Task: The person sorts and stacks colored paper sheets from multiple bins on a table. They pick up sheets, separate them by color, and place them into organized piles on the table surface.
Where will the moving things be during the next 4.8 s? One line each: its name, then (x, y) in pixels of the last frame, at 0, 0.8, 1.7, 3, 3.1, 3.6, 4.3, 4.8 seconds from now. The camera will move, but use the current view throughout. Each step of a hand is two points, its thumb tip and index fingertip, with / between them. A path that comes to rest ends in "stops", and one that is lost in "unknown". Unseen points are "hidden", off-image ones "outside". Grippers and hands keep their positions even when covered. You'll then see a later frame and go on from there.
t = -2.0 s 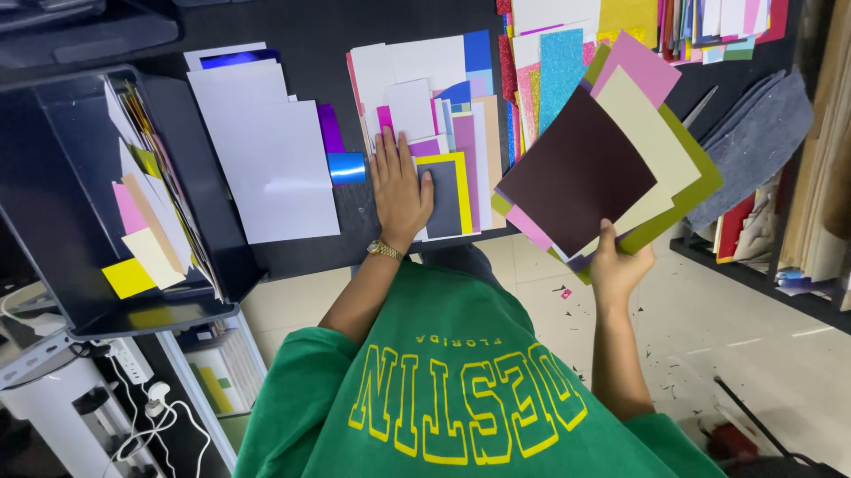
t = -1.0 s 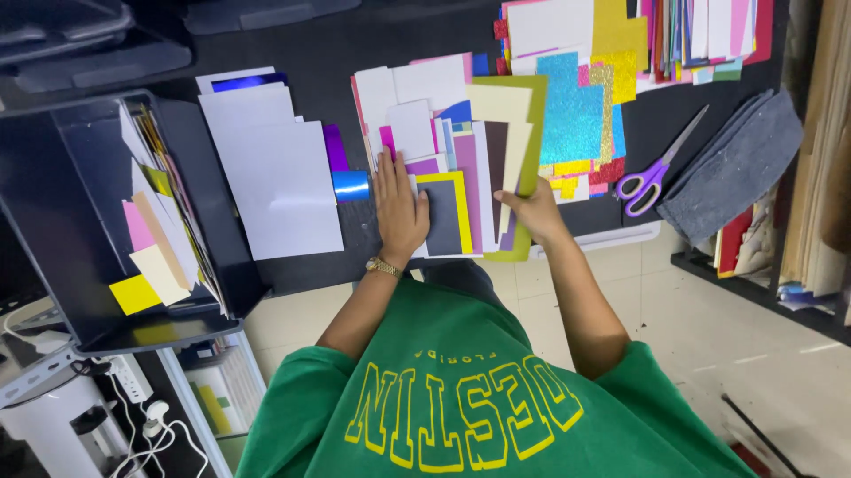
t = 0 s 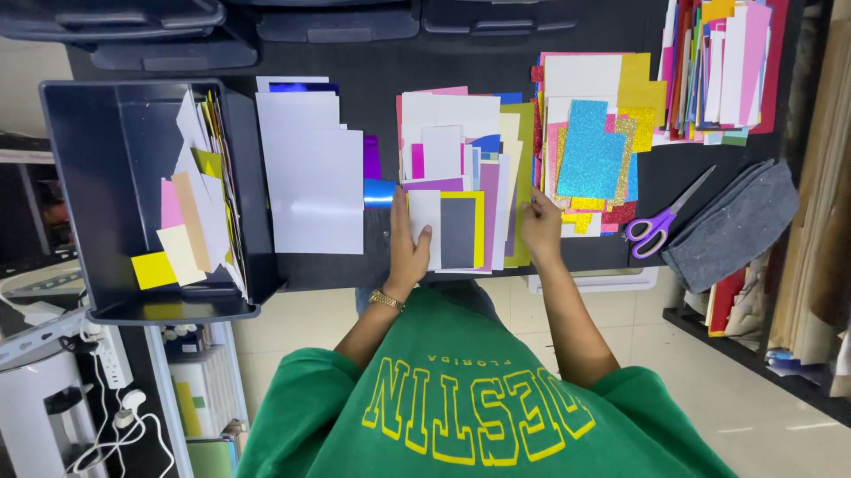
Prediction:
bunch of tan and white sheets: (194, 219) (194, 219) (202, 216) (100, 290) (129, 316) (102, 291) (25, 272) (63, 268)
olive green sheet: hidden hidden (176, 165) (176, 165) (176, 165) (198, 220) (72, 257) (46, 277)
bunch of medium white sheets: hidden hidden hidden (44, 225) (59, 238) (181, 187) (156, 216) (61, 271)
left hand: (425, 226)/(401, 188) (388, 263)/(354, 222) (201, 224)/(166, 195) (99, 281)/(101, 246) (90, 315)/(94, 280) (88, 323)/(78, 298) outside/(26, 256) (73, 304)/(30, 271)
right hand: (528, 203)/(530, 184) (512, 224)/(521, 205) (217, 247)/(196, 243) (62, 292)/(56, 209) (78, 222)/(59, 157) (191, 171)/(184, 151) (189, 228)/(193, 209) (87, 289)/(107, 232)

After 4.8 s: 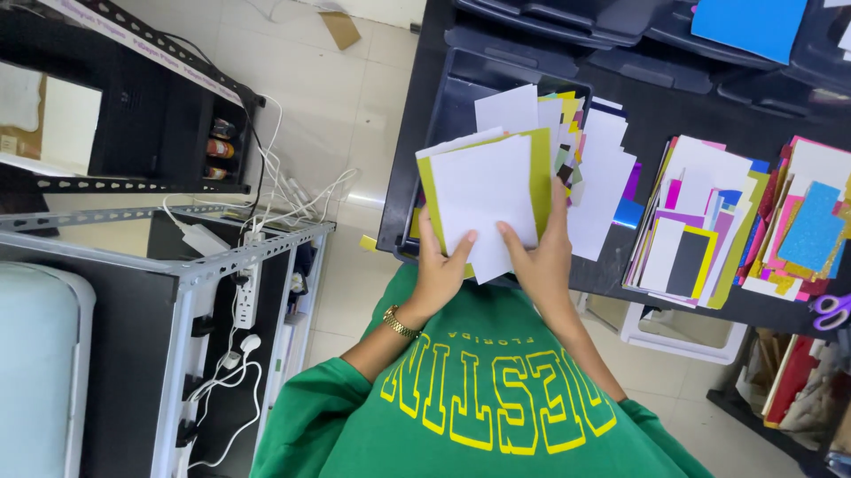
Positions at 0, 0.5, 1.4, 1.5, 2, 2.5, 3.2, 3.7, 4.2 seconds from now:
bunch of tan and white sheets: (472, 199) (458, 180) (578, 168) (620, 166) (649, 190) hidden hidden hidden hidden
olive green sheet: (485, 203) (491, 202) (608, 194) (642, 200) (685, 214) (708, 210) (650, 229) (728, 244) (694, 241)
bunch of medium white sheets: (485, 202) (488, 207) (668, 220) (716, 231) (717, 280) (753, 280) (727, 260) (791, 280) (695, 250)
left hand: (473, 233)/(438, 194) (458, 233)/(440, 204) (561, 233)/(552, 202) (590, 236)/(584, 206) (635, 250)/(623, 224) (655, 242)/(628, 215) (607, 252)/(584, 227) (678, 247)/(682, 212) (654, 253)/(658, 219)
right hand: (503, 223)/(559, 180) (516, 224)/(532, 221) (670, 248)/(679, 241) (712, 263)/(717, 256) (729, 302)/(742, 295) (752, 298)/(765, 281) (730, 277)/(735, 263) (788, 298)/(794, 285) (699, 267)/(713, 251)

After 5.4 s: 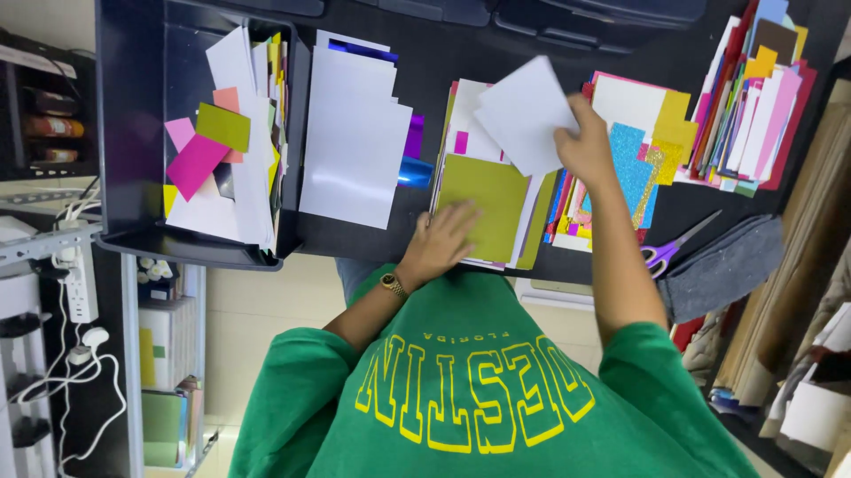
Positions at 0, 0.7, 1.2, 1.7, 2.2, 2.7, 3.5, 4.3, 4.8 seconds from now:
bunch of medium white sheets: (527, 116) (511, 148) (476, 213) stops
long white sheet: (253, 173) (253, 173) (253, 173) (253, 173) (277, 159) (176, 125) (123, 118) (97, 158) (96, 156)
small salmon pink card: (227, 106) (227, 106) (227, 106) (227, 106) (228, 125) (230, 147) (200, 139) (110, 205) (110, 205)
long white sheet: hidden hidden hidden hidden hidden hidden (176, 93) (176, 93) (175, 119)
left hand: (476, 247)/(481, 211) (475, 266)/(476, 224) (464, 268)/(453, 209) (265, 171)/(209, 123) (268, 74)/(228, 45) (52, 57)/(57, 29) (85, 159)/(76, 135) (26, 197)/(35, 174) (25, 194)/(16, 166)
right hand: (558, 132)/(555, 105) (527, 167)/(530, 139) (486, 228)/(516, 198) (480, 223)/(497, 210) (363, 214)/(371, 203) (180, 172)/(202, 123) (237, 149)/(230, 143) (213, 71)/(202, 35) (188, 96)/(193, 93)

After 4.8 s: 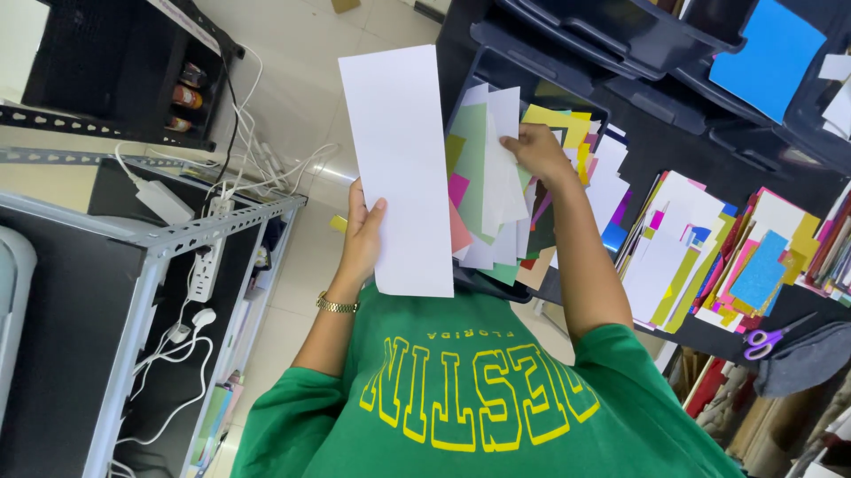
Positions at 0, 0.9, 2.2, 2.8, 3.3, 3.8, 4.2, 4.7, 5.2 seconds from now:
long white sheet: (402, 170) (490, 159) (353, 145) (458, 208) (426, 203) (322, 172) (287, 173) (306, 169) (302, 176)
long white sheet: (503, 159) (655, 175) (618, 172) (490, 211) (438, 222) (339, 189) (306, 187) (320, 186) (311, 193)
left hand: (381, 199)/(376, 173) (459, 197)/(456, 158) (348, 199)/(325, 167) (417, 231)/(424, 197) (431, 272)/(391, 227) (363, 248)/(299, 220) (335, 248)/(274, 226) (340, 246)/(283, 220) (336, 253)/(280, 230)
right hand: (500, 139)/(497, 136) (715, 180)/(706, 159) (662, 181)/(668, 183) (539, 169)/(541, 157) (557, 168)/(555, 152) (504, 165)/(513, 131) (487, 176)/(507, 136) (451, 162)/(478, 128) (460, 173)/(470, 156)

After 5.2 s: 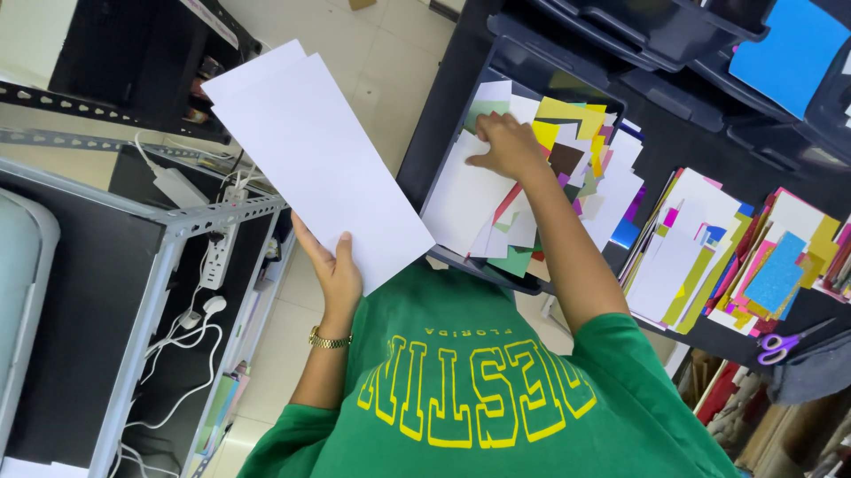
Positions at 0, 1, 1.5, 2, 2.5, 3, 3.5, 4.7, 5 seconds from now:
long white sheet: (314, 159) (380, 144) (434, 138) (449, 146) (446, 152) (519, 197) (491, 189) (398, 158) (357, 175)
long white sheet: (323, 174) (388, 160) (441, 154) (456, 162) (441, 166) (509, 207) (488, 200) (434, 189) (389, 198)
bunch of short white and off-white sheets: (465, 193) (578, 141) (459, 180) (459, 200) (466, 215) (490, 250) (485, 233) (420, 231) (395, 242)
left hand: (345, 235)/(291, 210) (385, 218)/(345, 180) (417, 191)/(396, 147) (447, 227)/(419, 189) (448, 241)/(427, 211) (477, 268)/(477, 232) (476, 246)/(467, 217) (427, 262)/(380, 216) (408, 272)/(347, 233)
right hand: (471, 162)/(482, 145) (612, 148)/(631, 120) (485, 249)/(460, 239) (537, 230)/(556, 188) (494, 260)/(520, 208) (525, 220)/(537, 194) (541, 212)/(573, 167) (465, 255)/(499, 201) (473, 224)/(466, 202)

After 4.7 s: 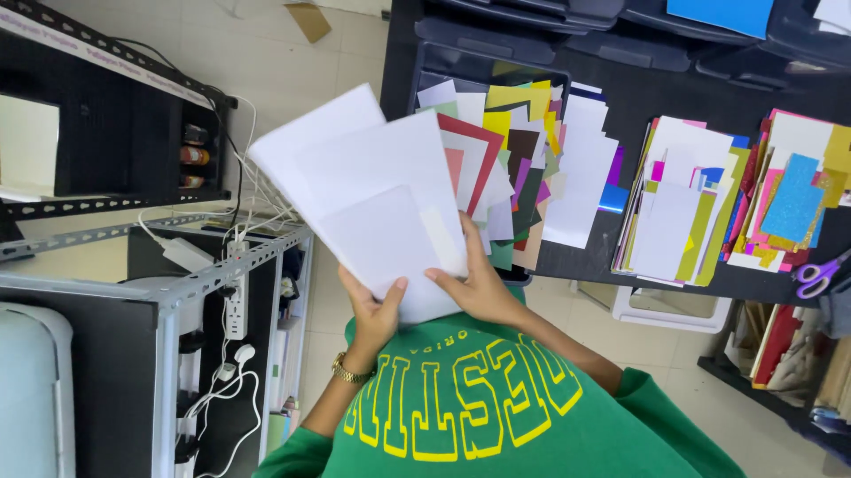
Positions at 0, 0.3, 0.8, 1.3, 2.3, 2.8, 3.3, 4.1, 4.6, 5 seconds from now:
long white sheet: (346, 193) (315, 217) (356, 276) (299, 213) (332, 204) (239, 250) (213, 245) (239, 262) (238, 233) (233, 166)
long white sheet: (390, 212) (352, 230) (383, 280) (335, 216) (370, 188) (302, 231) (254, 234) (266, 255) (259, 232) (268, 170)
bunch of short white and off-white sheets: (392, 252) (373, 268) (404, 304) (365, 250) hidden hidden hidden hidden hidden hidden
bunch of red, white and pink sheets: (465, 162) (465, 162) (434, 184) (511, 126) (401, 215) (369, 257) (265, 268) (254, 295) (247, 273) (263, 221)
bunch of pale green and white strips: (441, 106) (441, 106) (441, 106) (441, 106) (441, 106) (441, 106) (441, 106) (400, 168) (472, 168) (648, 154)
left hand: (405, 282)/(349, 248) (386, 296)/(320, 273) (409, 328)/(352, 314) (353, 266)/(303, 252) (426, 232)/(355, 231) (405, 235)/(350, 235) (330, 291)/(265, 300) (320, 316)/(256, 302) (319, 296)/(256, 278) (326, 259)/(257, 233)
right hand: (429, 270)/(451, 210) (432, 238)/(422, 217) (446, 162)/(450, 120) (557, 129)/(577, 91) (471, 197)/(465, 174) (435, 189)/(410, 174) (470, 190)/(477, 176) (431, 120)/(448, 75) (584, 105)/(628, 64) (764, 108)/outside

